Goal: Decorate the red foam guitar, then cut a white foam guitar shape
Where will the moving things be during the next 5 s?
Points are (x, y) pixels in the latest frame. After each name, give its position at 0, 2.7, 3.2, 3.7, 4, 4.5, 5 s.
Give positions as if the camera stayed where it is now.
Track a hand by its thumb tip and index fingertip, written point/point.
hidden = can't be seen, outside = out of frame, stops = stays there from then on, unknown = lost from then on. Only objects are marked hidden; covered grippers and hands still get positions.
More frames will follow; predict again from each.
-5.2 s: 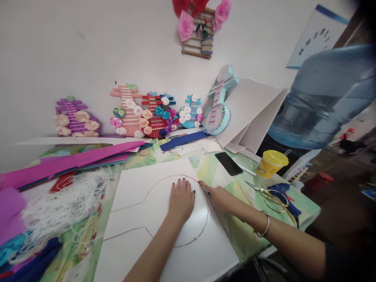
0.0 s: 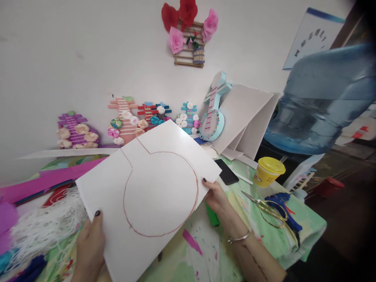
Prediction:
white foam board with guitar outline: (150, 192) (154, 199) (157, 192) stops
green utility knife: (213, 216) (213, 216) (209, 207) (205, 208) (187, 214) (181, 212) (185, 207)
left hand: (106, 212)/(108, 212) (90, 216)/(103, 214) (179, 244)/(174, 218) (181, 242)/(183, 222) (179, 245)/(183, 226) stops
right hand: (203, 180)/(202, 172) (194, 225)/(179, 216) (209, 202)/(211, 191) (215, 213)/(210, 210) (206, 212)/(191, 204) (204, 210)/(186, 208) (206, 205)/(187, 207)

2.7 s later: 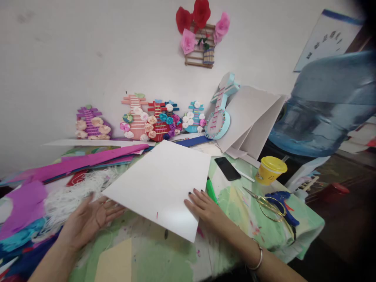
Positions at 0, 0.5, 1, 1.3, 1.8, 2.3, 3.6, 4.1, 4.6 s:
green utility knife: (211, 190) (212, 195) (208, 193) (191, 197) (184, 195) (187, 191) (197, 190) (200, 189) (208, 181)
left hand: (109, 194)/(118, 195) (183, 227)/(179, 205) (184, 226)/(187, 210) (183, 229)/(187, 213) (183, 229)/(187, 213) (183, 229)/(188, 214) (184, 227)/(187, 213) (184, 228)/(187, 214) (184, 228)/(187, 217)
right hand: (197, 211)/(184, 203) (211, 194)/(213, 184) (217, 203)/(213, 200) (208, 202)/(195, 194) (206, 200)/(190, 197) (209, 196)/(191, 196) (218, 188)/(200, 193) (221, 186)/(203, 191) (222, 181)/(207, 186)

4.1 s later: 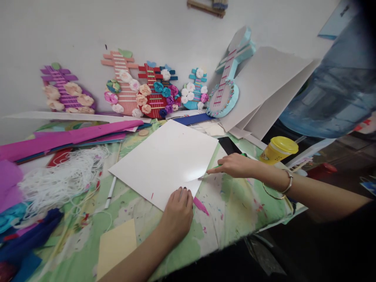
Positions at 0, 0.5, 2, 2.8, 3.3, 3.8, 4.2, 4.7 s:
white foam board with guitar outline: (164, 162) (164, 162) (174, 142) (168, 125) (178, 119) (188, 139) (175, 141) (169, 143)
green utility knife: (211, 172) (221, 163) (234, 222) stops
left hand: (188, 207)/(191, 193) (188, 207)/(190, 196) (134, 180)/(110, 176) (131, 170)/(119, 168) (127, 172)/(117, 170) (138, 172)/(143, 169) (135, 173)/(131, 167) (135, 170)/(128, 162)
right hand: (227, 166)/(208, 172) (228, 161)/(211, 167) (214, 143)/(216, 140) (223, 140)/(226, 138) (235, 141)/(240, 132) (230, 148)/(233, 141) (223, 148)/(223, 144) (215, 150)/(217, 146)

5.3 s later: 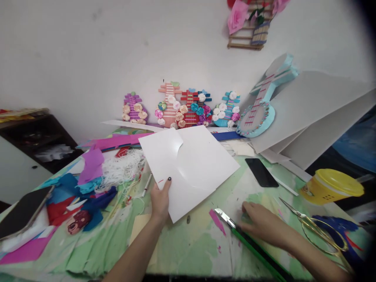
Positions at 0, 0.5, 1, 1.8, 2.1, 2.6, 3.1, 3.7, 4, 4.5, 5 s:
white foam board with guitar outline: (188, 166) (185, 164) (185, 161) stops
green utility knife: (250, 244) (240, 220) (201, 187) (199, 188) (199, 188) (198, 190) (200, 191) (199, 189) (200, 190) (200, 192) (201, 192)
right hand: (239, 221)/(245, 217) (248, 238)/(242, 232) (194, 194)/(193, 169) (194, 181)/(188, 166) (194, 182)/(186, 167) (194, 185)/(185, 170) (196, 188)/(186, 172) (196, 185)/(185, 170) (197, 186)/(187, 170) (198, 189)/(187, 173) (199, 190)/(187, 175)

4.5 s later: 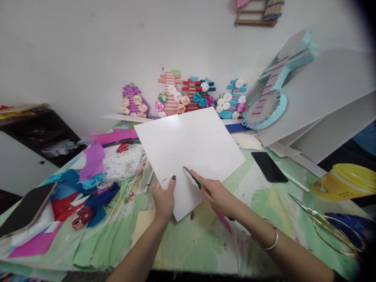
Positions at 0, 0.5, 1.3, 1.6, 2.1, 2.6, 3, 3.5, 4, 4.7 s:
white foam board with guitar outline: (189, 156) (189, 155) (188, 156) (189, 156) (189, 156) (190, 155) (181, 155) (202, 149) (205, 154) (197, 166)
green utility knife: (204, 191) (206, 192) (208, 193) (208, 194) (209, 196) (209, 198) (245, 201) (259, 215) stops
left hand: (173, 177)/(170, 175) (173, 176)/(169, 173) (173, 176)/(169, 174) (172, 176)/(169, 174) (173, 176)/(169, 175) (173, 175)/(168, 175) (165, 172)/(161, 173) (167, 176)/(164, 173) (168, 177)/(164, 170) (169, 175)/(169, 170)
right hand: (202, 186)/(190, 169) (203, 187)/(190, 171) (206, 189)/(192, 172) (206, 191)/(193, 175) (212, 197)/(197, 181) (218, 203)/(201, 186) (242, 202)/(232, 183) (244, 174)/(240, 161) (247, 174)/(249, 165) unknown

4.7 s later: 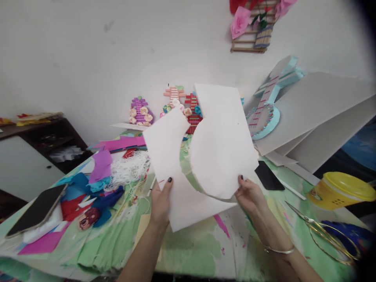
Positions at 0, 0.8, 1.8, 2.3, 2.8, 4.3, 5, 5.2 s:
white foam board with guitar outline: (196, 168) (190, 178) (190, 178) (190, 178) (190, 178) (190, 143) (182, 155) (179, 156)
curved white foam offcut: (170, 168) (156, 184) (367, 162) (308, 139) (299, 150) stops
green utility knife: (256, 220) (256, 220) (256, 220) (256, 220) (256, 220) (272, 133) (214, 130) (210, 131)
left hand: (172, 178)/(171, 174) (155, 186)/(153, 186) unknown

